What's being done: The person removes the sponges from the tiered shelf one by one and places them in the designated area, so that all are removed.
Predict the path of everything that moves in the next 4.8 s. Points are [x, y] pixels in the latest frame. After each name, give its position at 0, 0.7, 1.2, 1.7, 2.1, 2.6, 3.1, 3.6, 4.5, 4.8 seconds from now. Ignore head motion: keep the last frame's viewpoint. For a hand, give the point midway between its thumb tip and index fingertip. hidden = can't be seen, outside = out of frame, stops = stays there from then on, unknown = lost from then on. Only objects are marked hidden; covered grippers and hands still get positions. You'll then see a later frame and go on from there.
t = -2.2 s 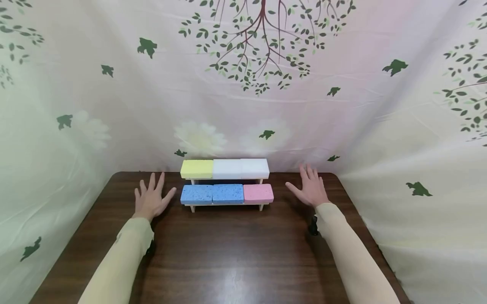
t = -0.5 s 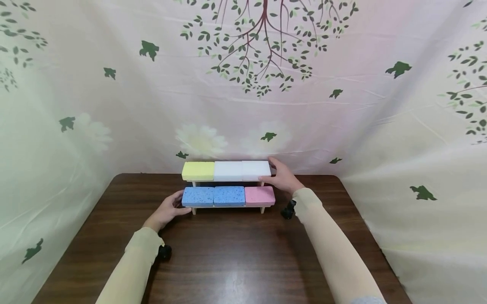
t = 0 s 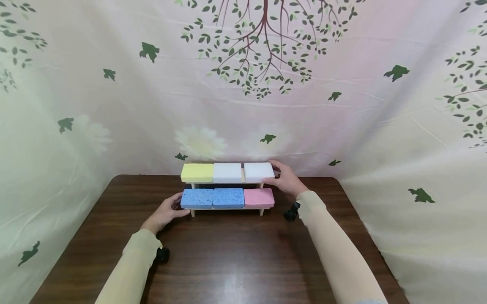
white sponge: [259, 171] [283, 171] [291, 183] [283, 192] stops
right hand: [269, 171] [295, 171] [302, 185] [295, 193] [293, 194] [293, 194] [293, 182] [270, 172] [242, 171] [241, 171]

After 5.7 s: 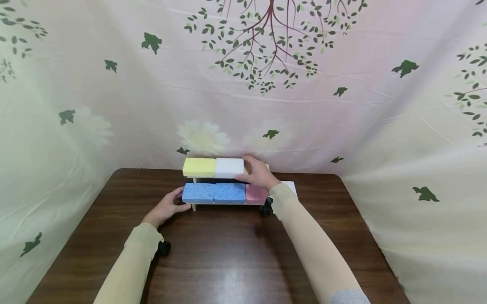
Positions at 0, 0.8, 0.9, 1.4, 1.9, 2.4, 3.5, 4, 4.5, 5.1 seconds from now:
white sponge: [230, 166] [243, 166] [246, 167] [261, 166] [277, 168] [289, 167] [312, 182] [313, 188] stops
right hand: [242, 167] [255, 167] [257, 167] [272, 167] [289, 168] [303, 168] [327, 183] [328, 188] [328, 190] [325, 192]

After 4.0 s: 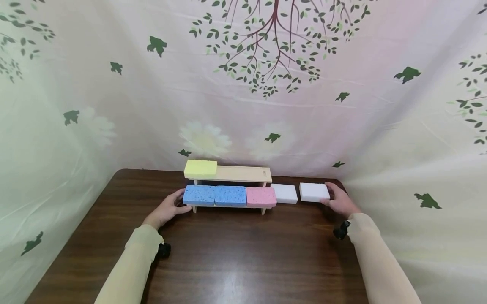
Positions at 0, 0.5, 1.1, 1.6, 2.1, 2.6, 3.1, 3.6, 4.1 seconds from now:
right hand: [329, 193] [329, 195] [326, 196] [323, 195] [316, 188] [300, 182] [285, 178] [276, 172] [261, 169]

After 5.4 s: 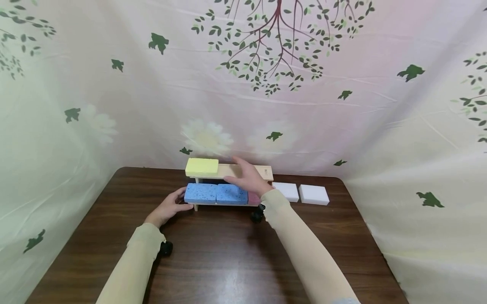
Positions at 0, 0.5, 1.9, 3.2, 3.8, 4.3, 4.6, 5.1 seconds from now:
yellow sponge: [202, 166] [202, 166] [201, 167] [211, 166] [223, 166] [240, 168] [251, 170] [269, 171]
right hand: [231, 167] [226, 167] [215, 166] [223, 166] [237, 166] [253, 169] [264, 173] [283, 174]

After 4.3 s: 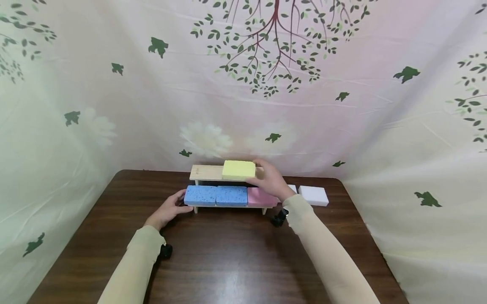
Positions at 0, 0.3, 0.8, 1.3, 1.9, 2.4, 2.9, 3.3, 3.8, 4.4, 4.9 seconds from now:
yellow sponge: [239, 170] [250, 171] [268, 172] [285, 176] [294, 183] [302, 193] [296, 208] [292, 212] [289, 213] stops
right hand: [252, 170] [263, 174] [282, 175] [299, 180] [308, 188] [318, 197] [312, 210] [307, 213] [304, 215] stops

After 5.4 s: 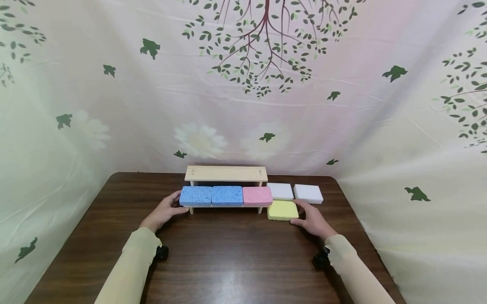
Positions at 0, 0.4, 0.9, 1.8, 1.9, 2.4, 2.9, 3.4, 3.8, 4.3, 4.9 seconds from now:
right hand: [297, 212] [297, 212] [296, 212] [299, 209] [298, 207] [286, 202] [277, 198] [271, 196] [268, 196] [270, 197] [276, 198]

